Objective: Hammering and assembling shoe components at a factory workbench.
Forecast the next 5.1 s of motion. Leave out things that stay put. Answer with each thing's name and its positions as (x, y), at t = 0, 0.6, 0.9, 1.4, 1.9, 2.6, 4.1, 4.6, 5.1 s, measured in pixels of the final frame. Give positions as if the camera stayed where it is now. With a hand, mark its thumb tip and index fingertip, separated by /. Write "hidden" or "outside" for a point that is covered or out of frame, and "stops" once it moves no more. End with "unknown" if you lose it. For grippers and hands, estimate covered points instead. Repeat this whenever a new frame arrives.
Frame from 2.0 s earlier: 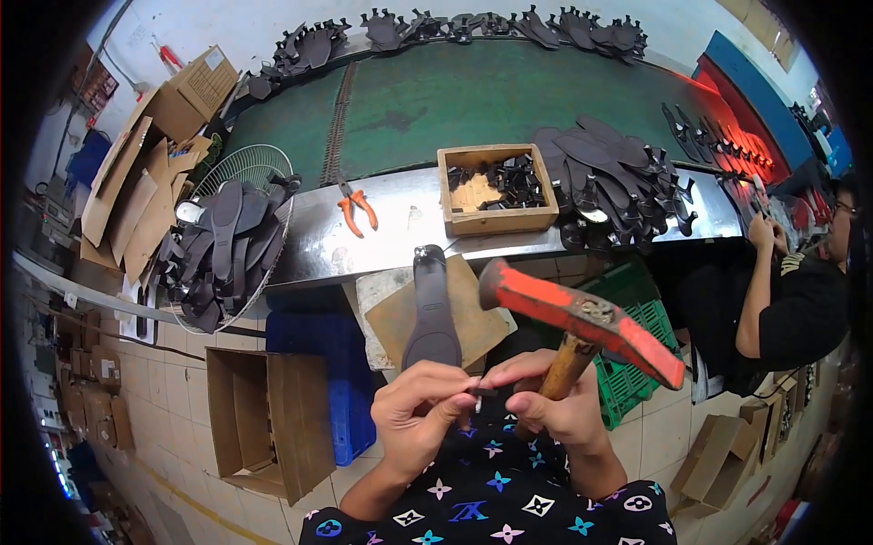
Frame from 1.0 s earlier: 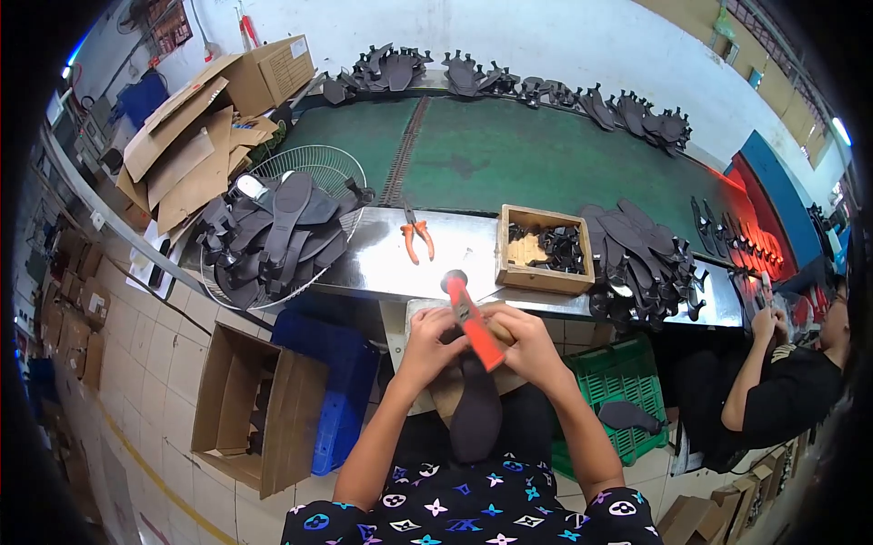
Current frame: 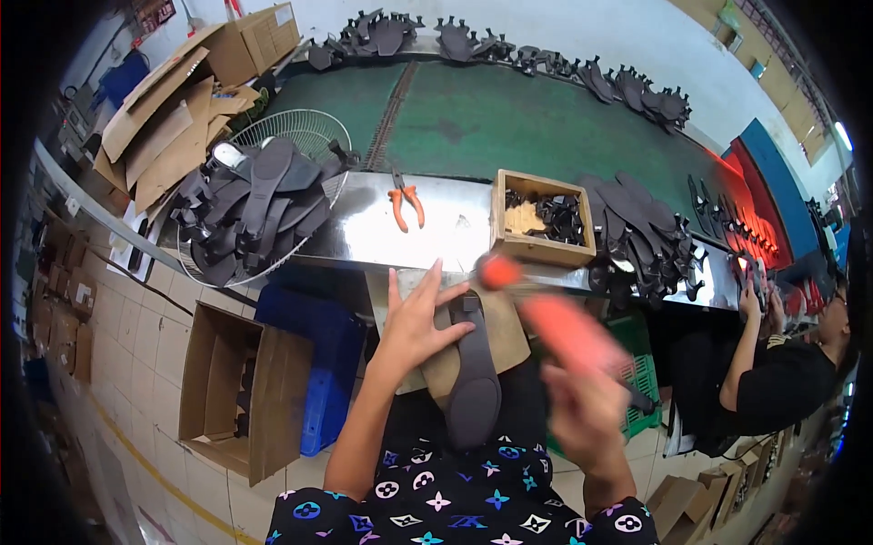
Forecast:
red-headed hammer with wooden handle: (562, 341) (480, 323) (492, 346) stops
black heeled shoe sole: (473, 375) (469, 456) (476, 484) (493, 492) (506, 488) (535, 477) hidden hidden hidden
small black heel tip: (468, 302) (489, 399) (499, 432) (513, 451) (520, 450) (532, 436) hidden hidden hidden
brown square pad: (471, 347) (471, 347) (471, 347) (471, 347) (471, 347) (471, 347) (467, 343) (477, 352) (496, 336)
pale stone slab: (425, 307) (425, 307) (425, 307) (425, 307) (425, 307) (425, 307) (420, 319) (425, 331) (441, 310)
left hand: (473, 328)/(442, 259) (485, 421)/(478, 415) (494, 455)/(509, 460) (509, 473)/(523, 480) (512, 470)/(523, 486) (531, 458)/(539, 475) (386, 331)/(392, 304) (404, 343)/(405, 314) (425, 313)/(412, 289)
right hand: (543, 380)/(543, 334) (510, 349)/(502, 316) (515, 426)/(476, 426) (542, 429)/(494, 460) (550, 428)/(499, 457) (573, 416)/(508, 445) (497, 323)/(507, 319) (488, 391)/(490, 357) (551, 374)/(558, 344)

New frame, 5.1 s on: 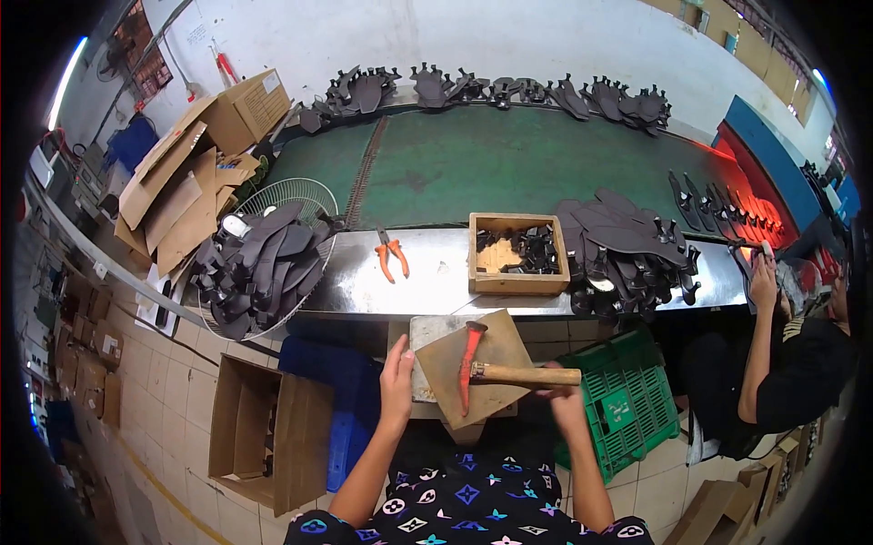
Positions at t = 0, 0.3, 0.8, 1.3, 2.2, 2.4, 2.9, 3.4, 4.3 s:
red-headed hammer with wooden handle: (494, 373) (492, 373) (649, 444) (652, 457) (670, 442) (669, 431) (652, 385) (585, 354) (490, 301)
brown square pad: (475, 368) (457, 360) stops
small black heel tip: hidden hidden hidden hidden hidden hidden (541, 236) (512, 357) (463, 327)
left hand: (414, 353)/(404, 333) (447, 350)/(412, 318) (434, 332)/(442, 295) (680, 267)/(661, 232) (477, 301)/(473, 286) (529, 257)/(535, 248) (539, 241)/(534, 240) (494, 361)/(510, 355) (462, 342)/(456, 323)
right hand: (547, 397)/(551, 367) (521, 402)/(537, 357) (608, 436)/(605, 442) (627, 441)/(618, 446) (643, 421)/(634, 423) (638, 412)/(629, 408) (619, 373)/(613, 365) (518, 369)/(517, 352) (472, 329)/(470, 315)

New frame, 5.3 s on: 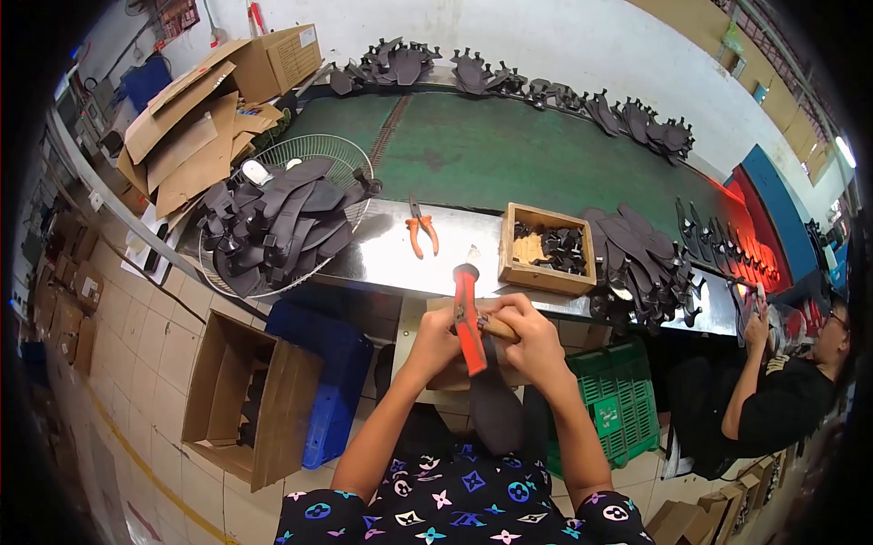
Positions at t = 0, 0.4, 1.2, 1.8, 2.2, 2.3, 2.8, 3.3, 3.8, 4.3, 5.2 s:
red-headed hammer with wooden handle: (477, 323) (535, 334) (558, 337) (488, 359) (488, 359) (488, 359) (488, 359) (488, 359) (488, 359) (488, 359) (634, 417)
black heeled shoe sole: (491, 395) (491, 395) (493, 401) (490, 516) (501, 536) (498, 530) (583, 459) (633, 417) stops
small black heel tip: (486, 321) (484, 325) (481, 328) (514, 453) (532, 468) (528, 461) hidden hidden hidden hidden hidden
black heeled shoe sole: hidden hidden hidden hidden hidden hidden hidden hidden (624, 225) (421, 352) (486, 371)
left hand: (482, 332)/(482, 313) (482, 334)/(485, 314) (481, 353)/(479, 312) (509, 466)/(521, 474) (520, 483)/(534, 488) (522, 474)/(535, 480) (598, 451)/(613, 406) (570, 411)/(575, 359) (548, 418)/(559, 375) (430, 340)/(396, 299) (513, 241)/(514, 234)
right hand: (502, 333)/(497, 317) (535, 369)/(540, 334) (553, 362)/(557, 334) (528, 442)/(487, 433) (558, 448)/(507, 463) (558, 442)/(507, 454) (636, 436)/(637, 425) (672, 325)/(675, 316) (658, 206)/(659, 203) (502, 366)/(542, 299) (600, 421)/(597, 444)

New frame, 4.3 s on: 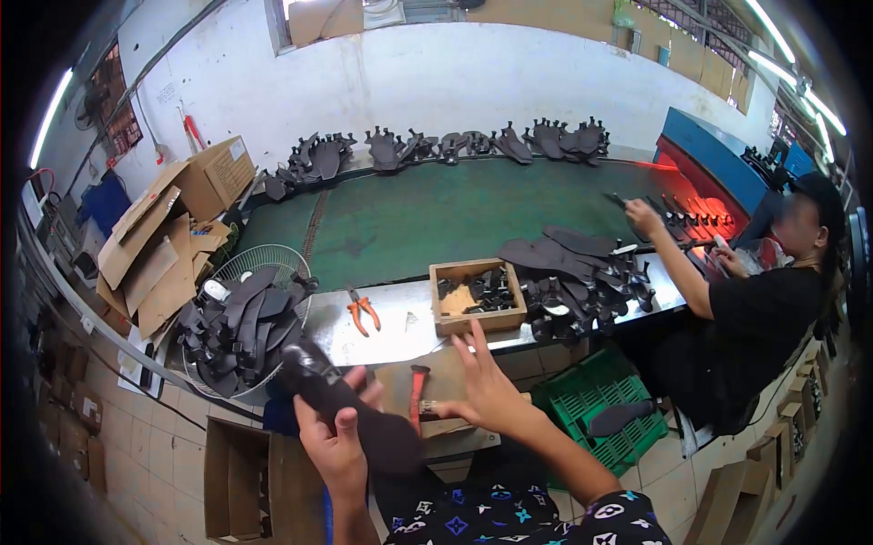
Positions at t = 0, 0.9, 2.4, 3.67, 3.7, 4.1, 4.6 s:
red-headed hammer with wooden handle: (431, 407) (605, 417) (514, 367) (418, 361) (419, 364) (418, 373) (445, 375)
black heeled shoe sole: (352, 413) (430, 419) (430, 419) (456, 438) stops
small black heel tip: hidden hidden (462, 425) hidden hidden hidden (424, 378)
left hand: (348, 401)/(324, 376) (446, 297)/(446, 291) (460, 435)/(443, 397) (428, 382)/(421, 367) stops
right hand: (444, 411)/(459, 344) (575, 432)/(581, 453) (474, 426)/(467, 418) (434, 377)/(426, 360) (434, 378)/(426, 361) (439, 383)/(424, 364) (474, 409)/(462, 378)

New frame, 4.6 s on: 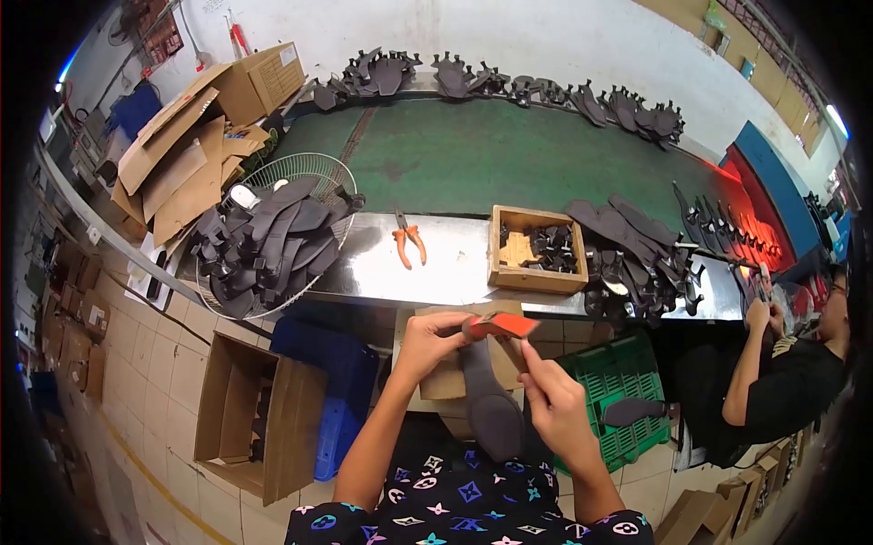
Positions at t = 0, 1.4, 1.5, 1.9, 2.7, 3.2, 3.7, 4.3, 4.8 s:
red-headed hammer with wooden handle: (506, 335) (510, 321) (487, 337) (483, 357) stops
black heeled shoe sole: (488, 399) (492, 429) (492, 454) (491, 508) (519, 511) (524, 516) (510, 473) hidden hidden
small black heel tip: (471, 328) (497, 375) (501, 410) (516, 453) (544, 452) (544, 459) hidden hidden hidden
left hand: (470, 333)/(474, 317) (486, 390)/(484, 374) (492, 428)/(490, 416) (510, 473)/(523, 482) (531, 475)/(545, 484) (536, 484)/(542, 483) (507, 474)/(511, 431) (224, 266)/(199, 252) (413, 316)/(390, 275)
right hand: (525, 378)/(522, 343) (528, 351)/(528, 318) (516, 358)/(509, 330) (539, 434)/(490, 453) (576, 431)/(521, 455) (570, 458)/(531, 444) (539, 419)/(526, 404) (665, 255)/(675, 252) (683, 221)/(682, 232)

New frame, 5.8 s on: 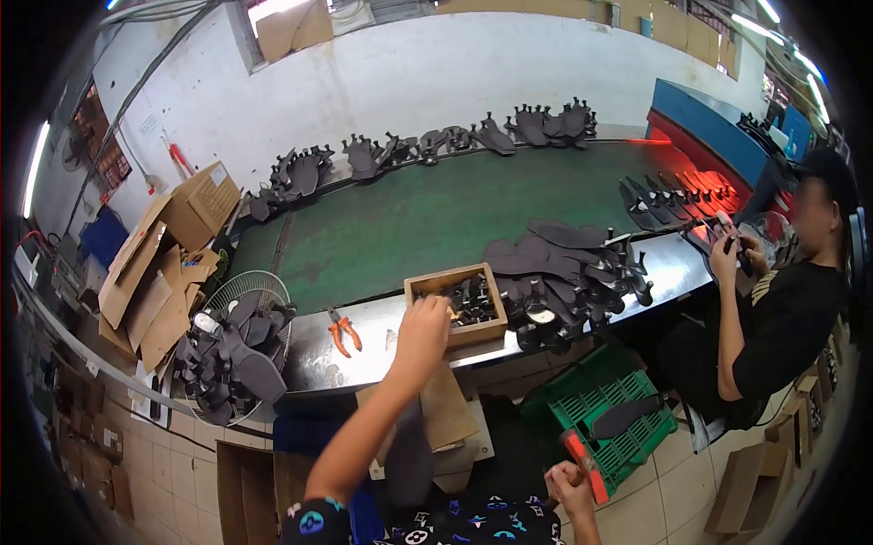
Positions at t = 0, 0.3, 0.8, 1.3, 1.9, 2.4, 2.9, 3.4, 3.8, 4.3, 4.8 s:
red-headed hammer with wooden handle: (582, 470) (562, 435) (550, 384) (495, 389) (419, 375) (448, 372) (427, 403) (453, 379) (433, 428) stops
black heeled shoe sole: (409, 456) (409, 456) (409, 456) (409, 456) (431, 453) (429, 460) (429, 455) (439, 471) outside outside outside
small black heel tip: hidden hidden (442, 396) (434, 412) (405, 390) (410, 395) (406, 394) (423, 429) (434, 502) (439, 511) hidden
left hand: (445, 319)/(444, 307) (466, 302)/(461, 300) (420, 400)/(441, 405) (412, 410)/(392, 389) (409, 400)/(402, 389) (409, 403)/(407, 388) (417, 419)/(368, 368) (420, 445)/(415, 437) (429, 520)/(450, 518) (439, 532)/(467, 535) (492, 508)/(507, 510)
right hand: (552, 467)/(551, 472) (543, 438)/(542, 448) (487, 406)/(483, 385) (437, 427)/(435, 409) (415, 396)/(410, 380) (438, 405)/(435, 381) (433, 428)/(430, 399) (454, 408)/(437, 370) (429, 490)/(410, 483) (443, 499)/(422, 523) (487, 494)/(476, 490)

